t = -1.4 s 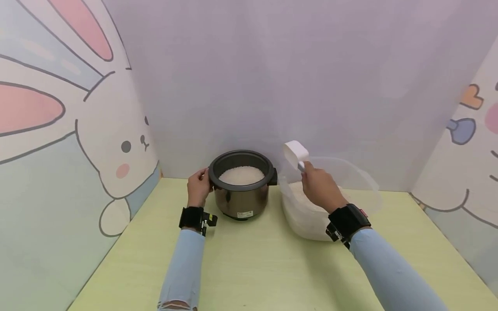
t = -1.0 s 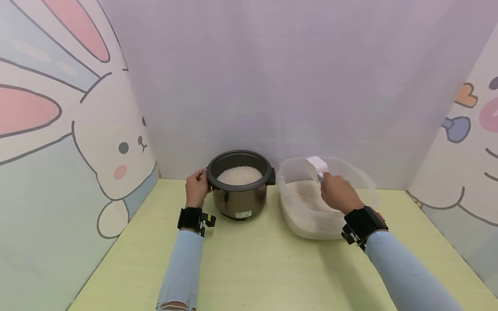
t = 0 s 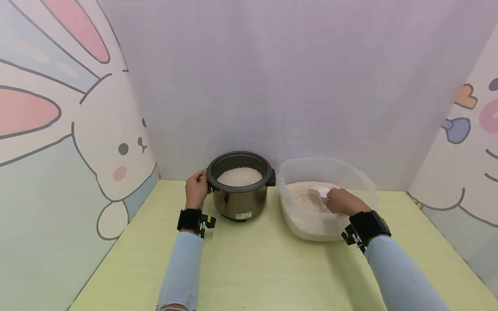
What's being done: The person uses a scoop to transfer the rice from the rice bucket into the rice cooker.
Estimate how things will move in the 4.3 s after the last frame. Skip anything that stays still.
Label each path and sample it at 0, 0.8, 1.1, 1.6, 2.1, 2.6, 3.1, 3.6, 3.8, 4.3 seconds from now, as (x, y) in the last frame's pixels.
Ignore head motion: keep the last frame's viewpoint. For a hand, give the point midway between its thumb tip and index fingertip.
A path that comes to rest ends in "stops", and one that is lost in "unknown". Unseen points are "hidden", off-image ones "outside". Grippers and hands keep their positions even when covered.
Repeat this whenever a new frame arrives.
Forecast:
white rice scoop with blue handle: (321, 196) (313, 201) (310, 202) (308, 202) (306, 200) (305, 197) (308, 186) (309, 182) (310, 181) (306, 167)
right hand: (329, 205) (324, 208) (325, 209) (318, 209) (319, 201) (321, 199) (325, 192) (327, 187) (328, 186) (322, 175)

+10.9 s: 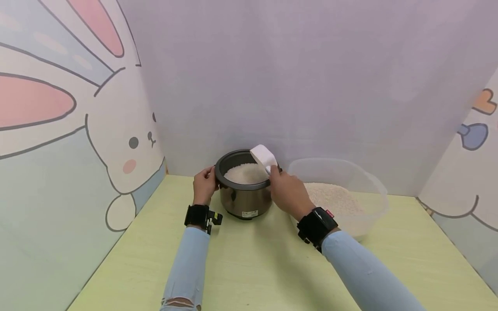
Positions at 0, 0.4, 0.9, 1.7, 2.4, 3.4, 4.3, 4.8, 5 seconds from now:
white rice scoop with blue handle: (265, 158) (264, 159) (284, 152) (329, 162) (343, 177) (330, 197) (320, 203) stops
right hand: (274, 178) (274, 177) (293, 169) (335, 177) (349, 192) (339, 205) (331, 211) stops

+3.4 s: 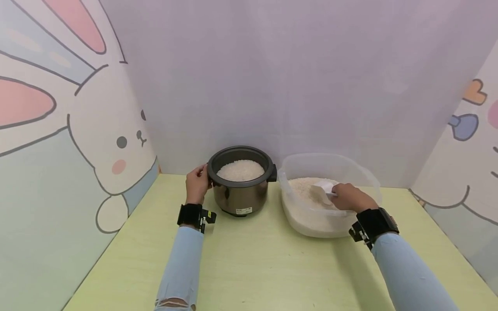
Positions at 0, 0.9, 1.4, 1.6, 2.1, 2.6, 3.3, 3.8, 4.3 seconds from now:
white rice scoop with blue handle: (325, 192) (315, 199) (313, 201) (313, 200) (311, 201) (310, 199) (311, 187) (315, 180) (317, 168)
right hand: (334, 200) (326, 206) (326, 207) (326, 207) (323, 205) (324, 200) (330, 191) (333, 184) (337, 175)

